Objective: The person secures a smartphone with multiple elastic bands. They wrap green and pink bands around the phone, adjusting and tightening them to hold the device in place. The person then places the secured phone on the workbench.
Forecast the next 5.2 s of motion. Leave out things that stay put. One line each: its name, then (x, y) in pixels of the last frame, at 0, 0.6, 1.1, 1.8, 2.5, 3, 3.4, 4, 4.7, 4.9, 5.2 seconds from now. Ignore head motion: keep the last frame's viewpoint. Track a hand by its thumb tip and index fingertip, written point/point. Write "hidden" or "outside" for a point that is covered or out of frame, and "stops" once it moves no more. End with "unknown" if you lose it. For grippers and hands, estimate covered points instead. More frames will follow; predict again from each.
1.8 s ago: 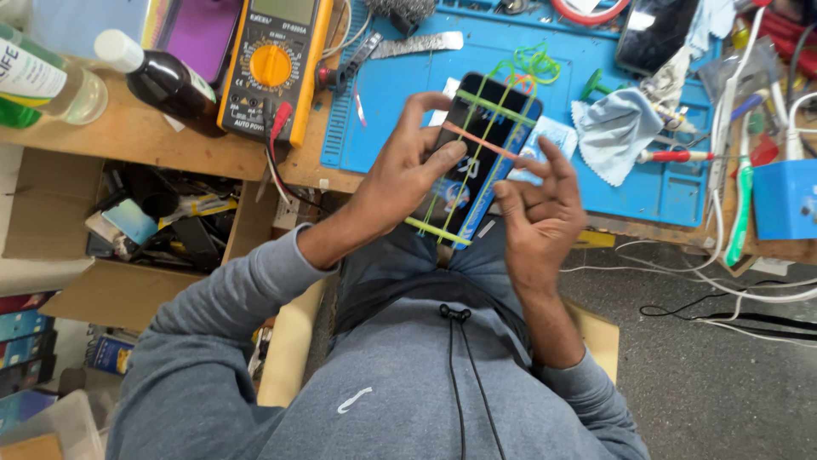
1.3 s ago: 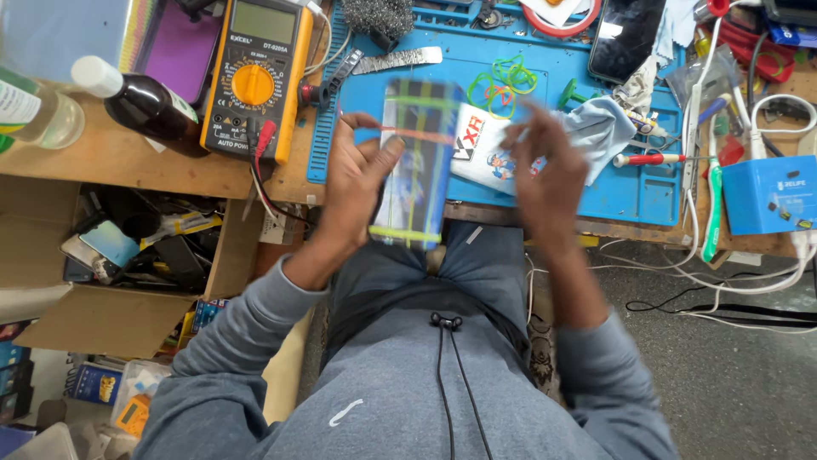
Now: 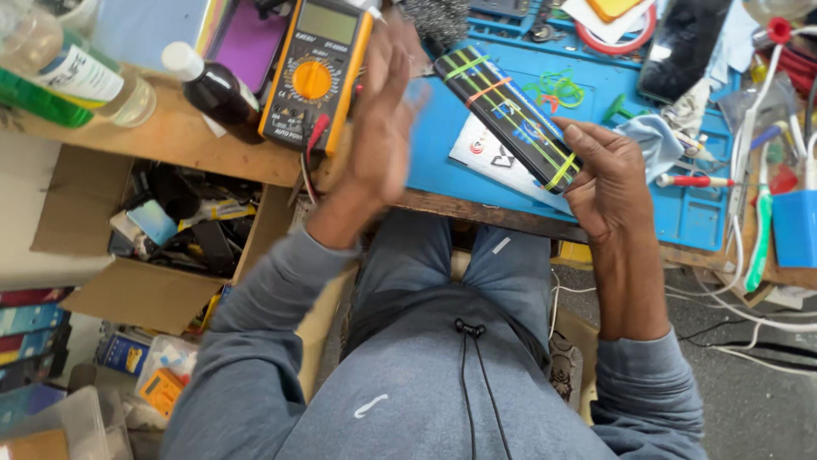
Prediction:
black smartphone wrapped in bands: (508, 118) (507, 121) (509, 103) (508, 125) (523, 128) (516, 121) (511, 131) (505, 134) (503, 139) stops
yellow-green rubber band: hidden (605, 120) (655, 114) (524, 107) (552, 128) (539, 112) (498, 139) (498, 144) (497, 152) (497, 154) (487, 153)
left hand: (401, 61)/(402, 22) (508, 111)/(495, 134) (509, 68)/(502, 91) (505, 119)/(524, 83) (501, 106)/(513, 91) (480, 99)/(493, 85) (481, 111)/(489, 101) (488, 120)/(494, 114) (493, 119)/(514, 114) (487, 115)/(514, 112) (491, 160)/(506, 122)
right hand: (573, 131)/(553, 123) (619, 129)/(609, 118) (664, 125)/(665, 121) (538, 128)/(539, 114) (613, 172)/(623, 184) (604, 163)/(619, 155) (508, 178)/(510, 169) (507, 175)/(504, 169) (510, 184)/(509, 181) (510, 185)/(511, 183) (501, 185)/(502, 183)

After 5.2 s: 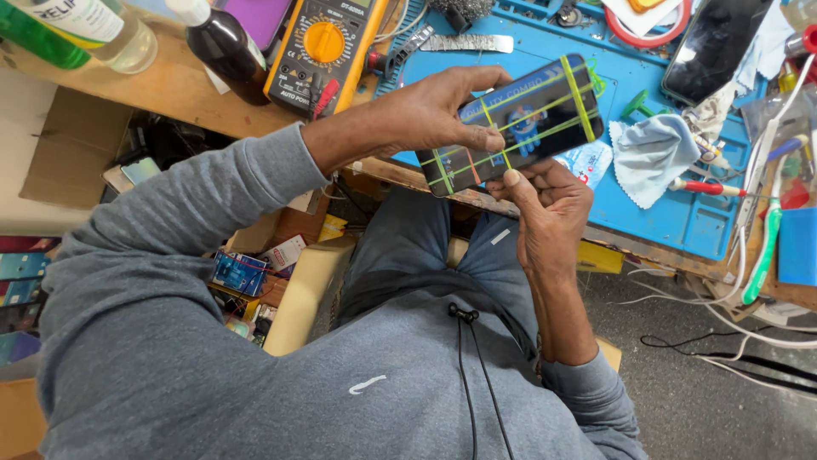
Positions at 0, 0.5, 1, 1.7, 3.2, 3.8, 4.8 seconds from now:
black smartphone wrapped in bands: (511, 125) (451, 31) (489, 61) (509, 121) (499, 113) (531, 228) (533, 141)
yellow-green rubber band: (498, 138) (543, 210) (560, 234) (519, 187) (495, 210) (543, 238) (520, 149)
left hand: (502, 146)/(521, 107) (435, 62)/(445, 46) (476, 116)/(485, 72) (493, 151)/(511, 120) (468, 145)/(485, 107) (501, 209)/(516, 194) (522, 155)/(531, 132)
right hand: (509, 173)/(510, 172) (620, 318)/(608, 323) (723, 309)/(642, 244) (548, 294)/(529, 262) (521, 313)/(523, 297) (619, 320)/(569, 258) (549, 175)/(571, 169)

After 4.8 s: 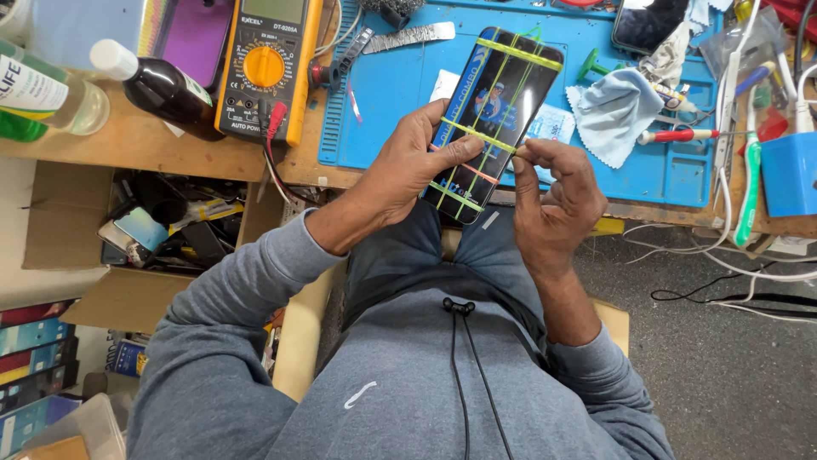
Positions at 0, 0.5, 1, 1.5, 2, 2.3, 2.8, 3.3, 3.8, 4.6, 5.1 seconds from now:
black smartphone wrapped in bands: (490, 125) (482, 116) (414, 68) (426, 76) (419, 76) (416, 70) (441, 67) (420, 73) (432, 73) (480, 100) (482, 105)
yellow-green rubber band: (479, 135) (469, 129) (412, 82) (422, 85) (416, 84) (413, 81) (436, 78) (418, 85) (425, 97) hidden hidden
pink rubber band: (513, 60) (513, 60) (513, 60) (513, 60) (513, 60) (513, 60) (513, 60) (513, 60) (565, 2) (513, 63) (500, 85)
left hand: (480, 142)/(487, 115) (460, 122)/(473, 104) (379, 59)/(410, 51) (397, 60)/(426, 55) (393, 59)/(418, 54) (383, 51)/(415, 45) (397, 52)/(425, 38) (383, 53)/(414, 50) (405, 59)/(418, 55) (475, 92)/(479, 55) (477, 93)/(488, 74)
right hand: (514, 156)/(533, 146) (541, 153)/(569, 129) (521, 65)/(532, 60) (527, 65)/(535, 60) (567, 47)/(567, 32) (539, 72)/(543, 64) (550, 74)/(559, 70) (552, 57)/(549, 44) (556, 9)/(563, 5) (525, 62)/(521, 62) (524, 94)/(526, 88)

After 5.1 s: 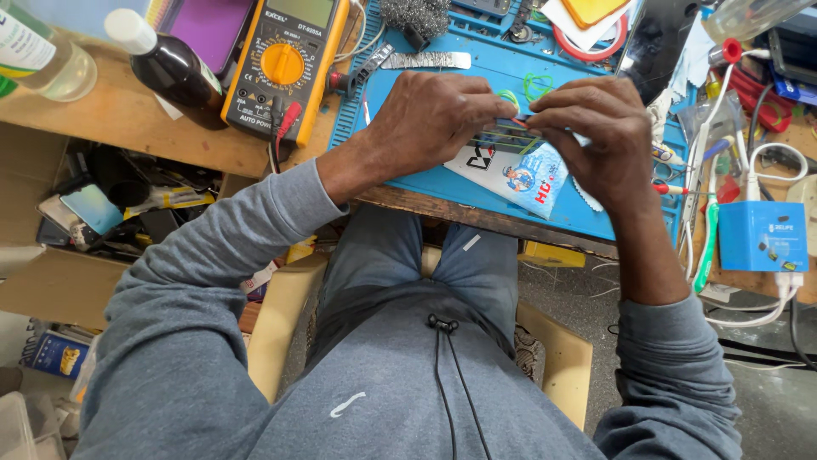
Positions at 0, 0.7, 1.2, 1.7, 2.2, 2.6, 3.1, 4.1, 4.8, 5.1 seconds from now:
black smartphone wrapped in bands: (498, 135) (486, 126) (476, 138) (475, 127) (471, 125) (464, 136) (403, 76) (495, 232) (411, 119) (409, 109)
yellow-green rubber band: hidden (470, 143) (465, 143) (464, 136) (461, 135) (459, 165) (396, 107) hidden (396, 152) (395, 139)
pink rubber band: (521, 120) (497, 121) (490, 127) (488, 119) (484, 123) (470, 132) (553, 218) (444, 229) (471, 218) (474, 218)
left hand: (495, 123)/(509, 108) (469, 99)/(481, 85) (464, 110)/(477, 107) (462, 96)/(471, 92) (474, 79)/(468, 102) (484, 152)/(483, 119) (411, 84)/(409, 69) (474, 239)/(486, 203) (415, 140)/(422, 105) (414, 120)/(420, 91)
right hand: (536, 131)/(540, 126) (509, 160)/(516, 166) (502, 152)/(499, 156) (501, 154)/(496, 158) (498, 159)/(492, 164) (493, 170)/(488, 176) (674, 337)/(661, 333) (403, 337)/(421, 261) (506, 330)/(509, 303) (494, 344)/(506, 313)

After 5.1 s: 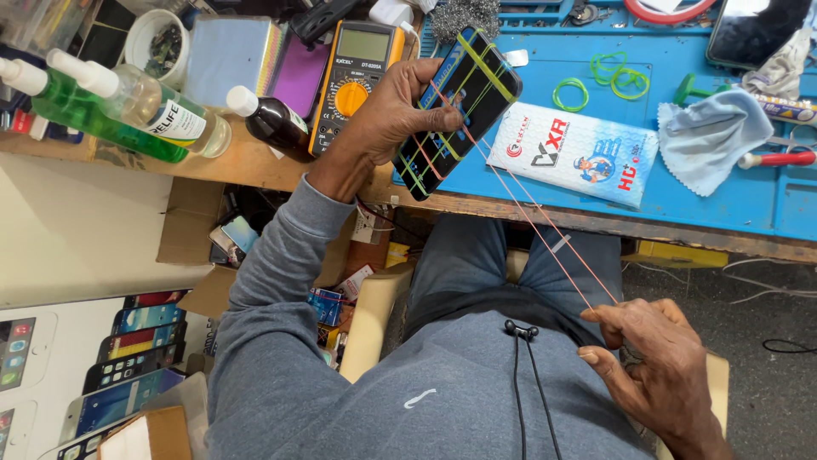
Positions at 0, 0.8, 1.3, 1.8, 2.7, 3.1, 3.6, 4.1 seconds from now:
black smartphone wrapped in bands: (457, 115) (525, 234) (481, 164) (480, 139) (530, 239) (531, 199) (524, 180) (524, 180)
yellow-green rubber band: (447, 146) (459, 177) (467, 198) (470, 178) (499, 214) (512, 230) (523, 192) (526, 188)
pink rubber band: (534, 215) (552, 286) (515, 209) (520, 215) (560, 285) (516, 215) (531, 162) (534, 161)
left hand: (461, 125)/(468, 96) (490, 235)/(511, 208) (484, 191)/(501, 155) (484, 163)/(500, 114) (495, 245)/(514, 211) (542, 226)/(555, 177) (522, 157)/(545, 140) (525, 155)/(548, 141)
right hand: (573, 350)/(588, 316) (799, 300)/(603, 245) (527, 303)/(533, 260) (553, 329)/(568, 318) (786, 286)/(596, 242) (504, 298)/(513, 258) (553, 176)/(579, 157) (557, 176)/(575, 155)

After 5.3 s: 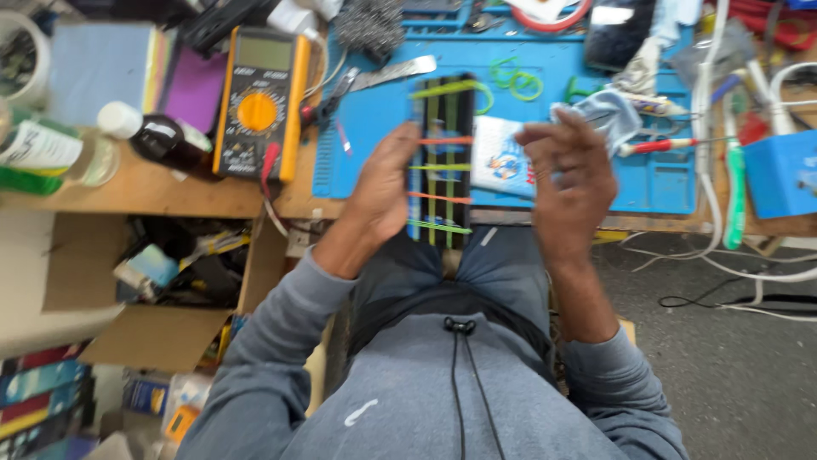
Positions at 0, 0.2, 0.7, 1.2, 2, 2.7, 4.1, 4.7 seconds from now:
black smartphone wrapped in bands: (442, 161) (399, 121) (411, 131) (388, 123) (414, 182) (399, 191) (432, 192) (420, 172)
yellow-green rubber band: (442, 167) (401, 130) (408, 138) (386, 134) (411, 193) hidden (419, 204) (408, 189)
pink rubber band: (446, 142) (401, 101) (413, 110) (389, 104) (414, 168) (397, 185) (436, 187) (425, 174)
green rubber band: hidden hidden hidden (428, 187) (441, 145) (437, 158) (451, 162) (446, 157)
yellow-green rubber band: (525, 86) (525, 86) (542, 54) (530, 64) stops
left hand: (412, 124)/(438, 124) (366, 96)/(395, 81) (377, 90)/(400, 85) (352, 89)/(387, 85) (386, 134)/(421, 146) (378, 150)/(417, 153) (424, 144)/(433, 149) (420, 114)/(423, 136)
right hand: (531, 147)/(558, 114) (589, 88)/(589, 73) (554, 72)/(553, 70) (536, 104)/(534, 91) (449, 136)/(458, 134) (463, 142)/(459, 150) (479, 182)/(479, 173) (473, 187)/(472, 191)

